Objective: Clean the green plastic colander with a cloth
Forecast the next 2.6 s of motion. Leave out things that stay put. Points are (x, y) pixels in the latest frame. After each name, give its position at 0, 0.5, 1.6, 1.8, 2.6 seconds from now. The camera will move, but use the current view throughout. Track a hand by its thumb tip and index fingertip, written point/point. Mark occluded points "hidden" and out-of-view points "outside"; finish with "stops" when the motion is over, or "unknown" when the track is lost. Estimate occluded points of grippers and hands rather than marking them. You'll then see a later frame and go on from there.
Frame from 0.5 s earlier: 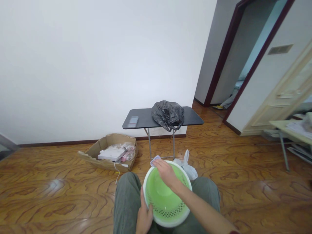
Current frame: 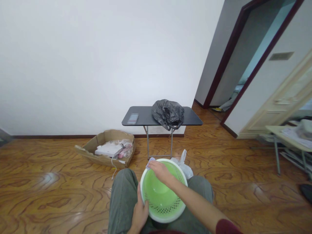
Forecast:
small grey cloth: (151, 162) (179, 169) (158, 160) (172, 160) (182, 182)
right hand: (152, 168)/(146, 168) (183, 173)/(177, 168) (163, 162)/(155, 159) (175, 162)/(169, 159) (185, 189)/(180, 182)

